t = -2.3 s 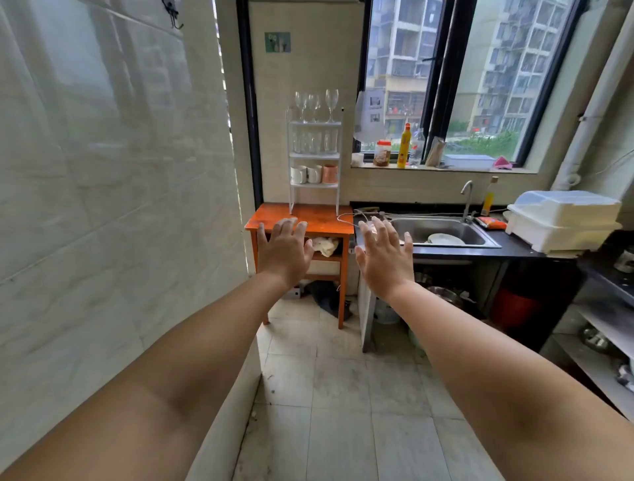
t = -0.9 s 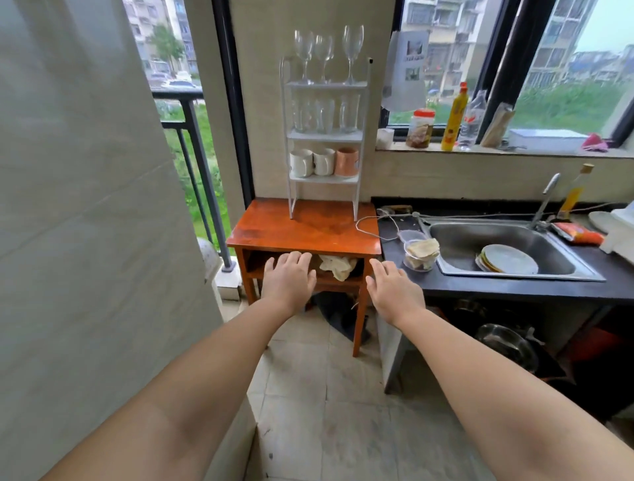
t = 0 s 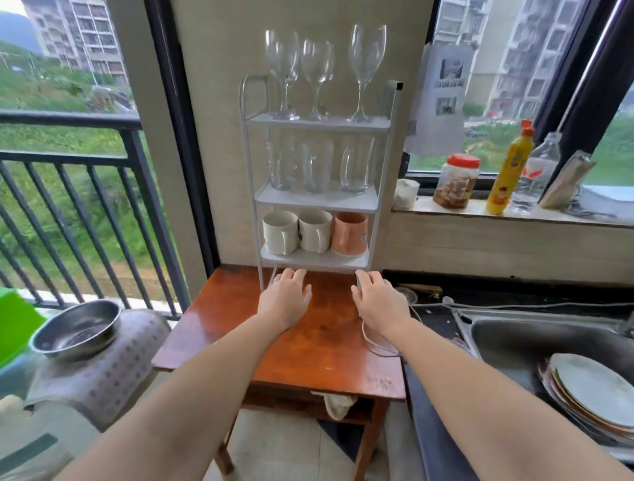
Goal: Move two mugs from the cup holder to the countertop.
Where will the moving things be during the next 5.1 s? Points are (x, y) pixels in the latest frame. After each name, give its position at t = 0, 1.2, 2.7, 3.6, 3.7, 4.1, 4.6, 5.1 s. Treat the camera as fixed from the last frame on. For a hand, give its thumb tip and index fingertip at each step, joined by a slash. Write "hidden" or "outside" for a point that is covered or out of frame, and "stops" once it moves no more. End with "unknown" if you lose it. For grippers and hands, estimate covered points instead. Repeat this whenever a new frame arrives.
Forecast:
pink ceramic mug: (350, 234) (351, 237) (472, 383) hidden hidden hidden hidden hidden
white ceramic mug: (315, 231) (315, 231) (386, 343) hidden hidden hidden hidden hidden
left hand: (307, 281)/(303, 269) (313, 235)/(322, 247) (373, 350)/(383, 366) unknown
right hand: (354, 284)/(359, 273) (354, 234)/(347, 240) (484, 385)/(466, 407) unknown

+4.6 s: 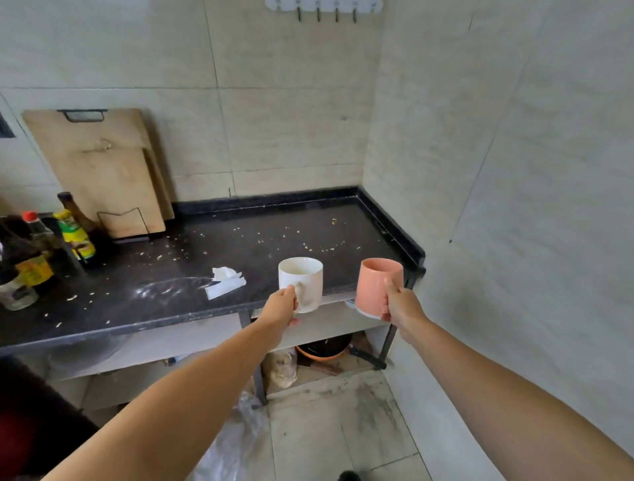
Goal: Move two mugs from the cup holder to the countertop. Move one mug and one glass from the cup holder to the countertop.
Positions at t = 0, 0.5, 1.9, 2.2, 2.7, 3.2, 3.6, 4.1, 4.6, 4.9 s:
pink ceramic mug: (378, 288) (380, 224) (353, 194) (353, 192) (353, 195) (353, 195) (353, 195) hidden hidden hidden
white ceramic mug: (300, 284) (324, 224) (330, 193) (331, 194) (330, 196) (330, 196) (330, 196) hidden hidden hidden
left hand: (289, 289)/(295, 303) (315, 229)/(323, 235) (325, 199)/(328, 203) (326, 201)/(330, 206) (324, 196)/(323, 201) (302, 193)/(298, 193) (256, 217)/(248, 220) (180, 308)/(165, 318) outside unknown
right hand: (388, 275)/(383, 292) (385, 215)/(385, 225) (356, 193)/(351, 203) (356, 197)/(351, 203) (358, 194)/(359, 197) (336, 197)/(329, 188) (287, 205)/(274, 198) (206, 271)/(178, 270) outside unknown

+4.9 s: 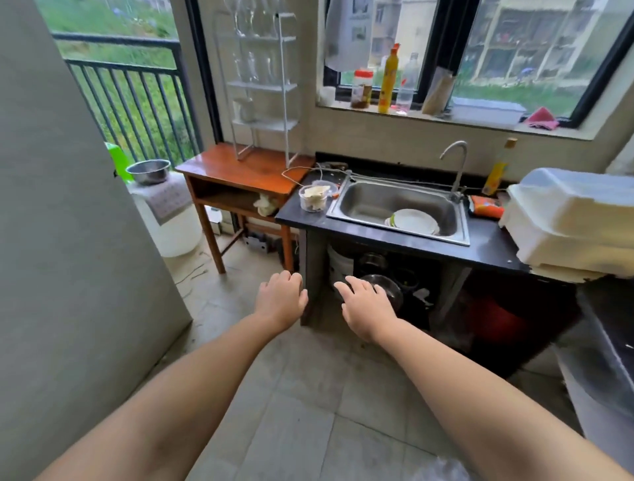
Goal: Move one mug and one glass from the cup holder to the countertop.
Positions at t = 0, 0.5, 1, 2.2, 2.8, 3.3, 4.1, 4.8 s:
white ceramic mug: (244, 109) (244, 109) (244, 109) (244, 109) (245, 108) (242, 111) (266, 140) (296, 224)
tall smooth glass mug: (272, 67) (272, 67) (272, 67) (272, 67) (276, 64) (261, 65) (287, 139) (285, 266)
left hand: (306, 285)/(300, 285) (270, 219)/(266, 218) (224, 176)/(222, 179) (242, 109)/(240, 113) (249, 114)/(251, 116) (242, 111)/(246, 117) (266, 150)/(259, 148) (301, 233)/(291, 231)
right hand: (344, 303)/(336, 281) (302, 230)/(294, 214) (250, 182)/(246, 173) (265, 78)/(271, 74) (275, 65)/(275, 69) (264, 65)/(265, 70) (294, 140)/(285, 147) (287, 268)/(282, 272)

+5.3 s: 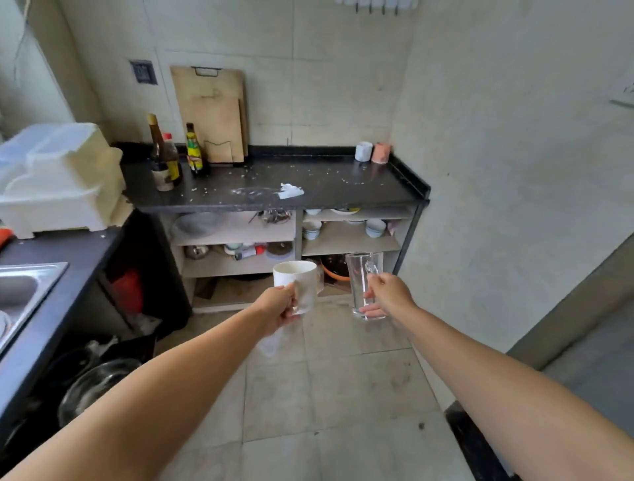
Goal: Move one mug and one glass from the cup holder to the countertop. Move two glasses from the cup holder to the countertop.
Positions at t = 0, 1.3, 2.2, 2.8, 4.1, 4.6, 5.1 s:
white ceramic mug: (296, 286) (332, 153) (333, 143) (334, 145) (334, 149) (334, 149) hidden
tall smooth glass mug: (365, 285) (364, 168) (347, 155) (348, 154) (345, 156) (345, 156) hidden
left hand: (294, 285)/(296, 295) (328, 159)/(331, 161) (330, 151)/(332, 154) (331, 155)/(332, 158) (308, 156)/(302, 156) (284, 182)/(274, 183) (260, 248)/(243, 256)
right hand: (368, 276)/(364, 285) (365, 156)/(362, 162) (347, 150)/(345, 154) (346, 152)/(345, 154) (322, 157)/(317, 155) (296, 181)/(288, 180) (263, 237)/(248, 238)

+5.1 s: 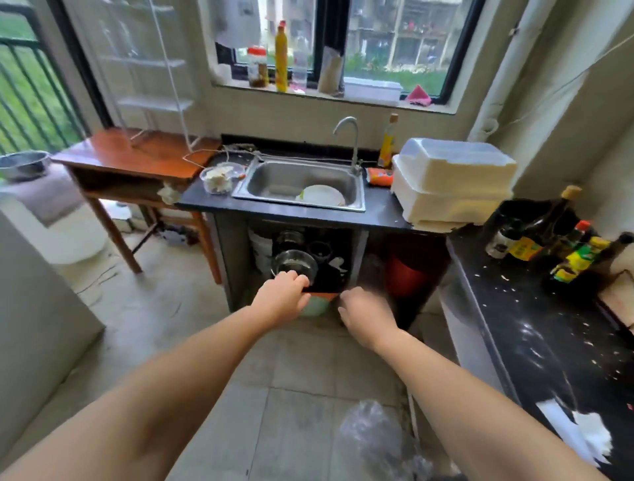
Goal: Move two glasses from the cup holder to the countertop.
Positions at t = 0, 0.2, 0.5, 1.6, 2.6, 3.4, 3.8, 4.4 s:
patterned glass mug: hidden (120, 36) (120, 36) (120, 36) (120, 36) (120, 31) (108, 36) (102, 76)
ribbed glass mug: hidden (138, 37) (138, 37) (138, 37) (138, 37) (142, 32) (127, 34) (129, 81)
left hand: (309, 293)/(306, 281) (256, 281)/(251, 273) (168, 270)/(165, 266) (56, 127)/(58, 132) (121, 49)/(123, 48) (120, 33)/(130, 44) (102, 30)/(114, 39) (98, 69)/(107, 85)
right hand: (339, 306)/(344, 293) (290, 290)/(295, 280) (211, 271)/(215, 263) (92, 132)/(99, 131) (131, 43)/(141, 40) (142, 33)/(135, 38) (127, 28)/(119, 33) (134, 80)/(123, 83)

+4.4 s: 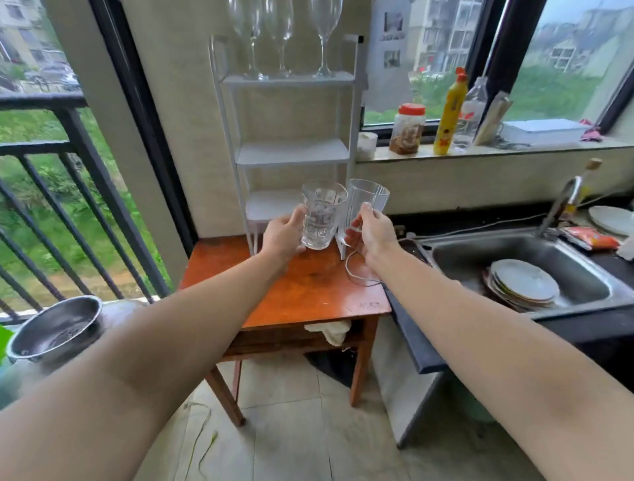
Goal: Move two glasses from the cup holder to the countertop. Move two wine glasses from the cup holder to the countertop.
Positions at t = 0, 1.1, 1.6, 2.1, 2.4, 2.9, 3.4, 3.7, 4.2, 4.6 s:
patterned glass mug: (321, 214) outside outside hidden hidden hidden hidden hidden hidden hidden
ribbed glass mug: (364, 211) outside hidden hidden hidden hidden hidden hidden hidden hidden
left hand: (303, 202)/(310, 223) outside outside unknown
right hand: (364, 206)/(355, 218) outside unknown

